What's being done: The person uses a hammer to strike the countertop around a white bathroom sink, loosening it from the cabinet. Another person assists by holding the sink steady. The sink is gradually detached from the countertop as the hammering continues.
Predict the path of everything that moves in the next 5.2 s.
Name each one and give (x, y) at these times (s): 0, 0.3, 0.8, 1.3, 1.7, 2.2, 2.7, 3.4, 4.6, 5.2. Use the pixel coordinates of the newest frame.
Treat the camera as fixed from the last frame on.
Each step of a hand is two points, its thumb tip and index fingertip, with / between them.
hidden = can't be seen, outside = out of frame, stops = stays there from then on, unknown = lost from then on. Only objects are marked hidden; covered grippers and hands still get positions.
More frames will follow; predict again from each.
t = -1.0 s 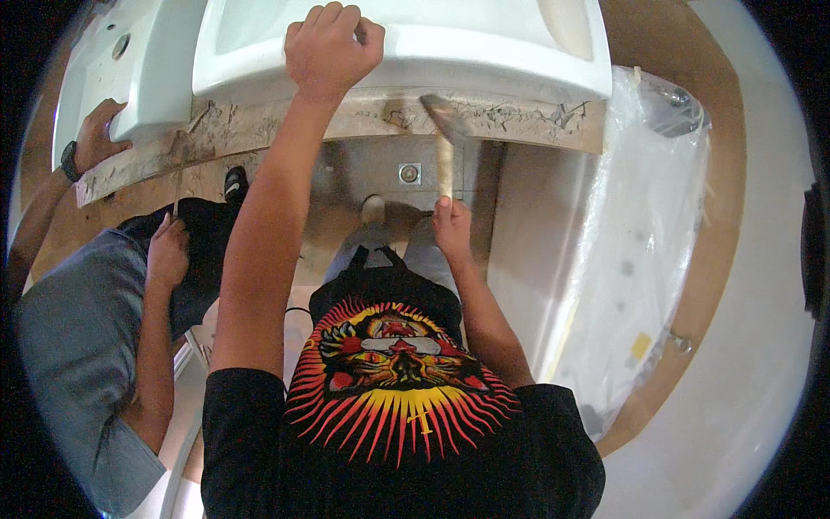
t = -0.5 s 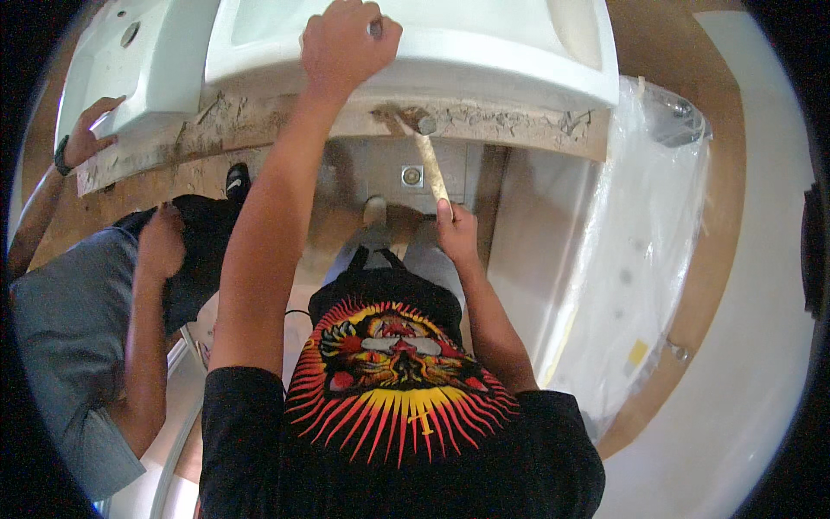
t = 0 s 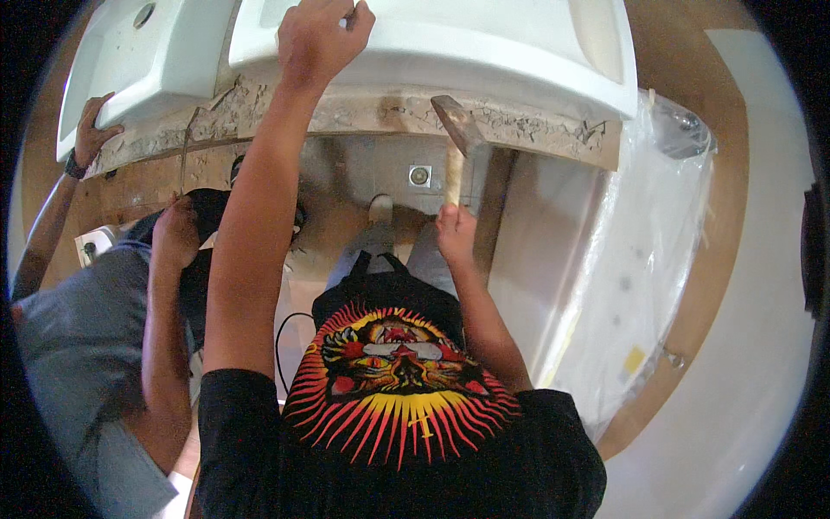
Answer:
hammer with wooden handle: (454, 163) (441, 161) (439, 156) (427, 163) (421, 157) (410, 145) (400, 148) (391, 146) (362, 147) (345, 147)
left hand: (363, 3)/(349, 13) (368, 1)/(353, 14) (362, 0)/(348, 13) (358, 10)/(346, 23) (360, 3)/(348, 17) (356, 2)/(342, 16) (360, 5)/(346, 17) (360, 14)/(344, 20) (317, 1)/(348, 11) (319, 3)/(349, 16)
right hand: (442, 198)/(440, 218) (436, 192)/(432, 214) (440, 194)/(435, 217) (435, 200)/(432, 222) (430, 195)/(429, 218) (418, 187)/(422, 204) (410, 192)/(410, 209) (404, 184)/(410, 203) (373, 185)/(381, 196) (359, 183)/(369, 194)

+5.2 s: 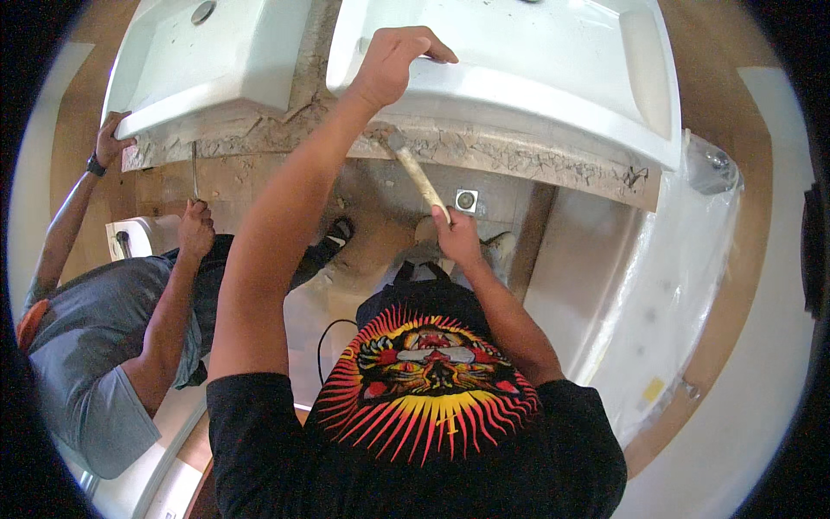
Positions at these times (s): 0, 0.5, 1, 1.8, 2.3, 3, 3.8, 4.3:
hammer with wooden handle: (418, 178) (418, 178) (522, 278) (591, 278) (622, 258) (666, 218) (636, 139) (611, 157)
left hand: (428, 46)/(449, 62) (426, 45)/(445, 58) (438, 100)/(440, 102) (617, 227)/(618, 213) (633, 203)/(629, 170) (637, 206)/(634, 175) (652, 131)/(649, 98) (643, 121)/(643, 91)
right hand: (431, 213)/(436, 223) (428, 206)/(435, 220) (529, 304)/(532, 315) (594, 297)/(593, 310) (629, 275)/(628, 293) (670, 226)/(663, 244) (634, 134)/(630, 136) (607, 149)/(603, 154)

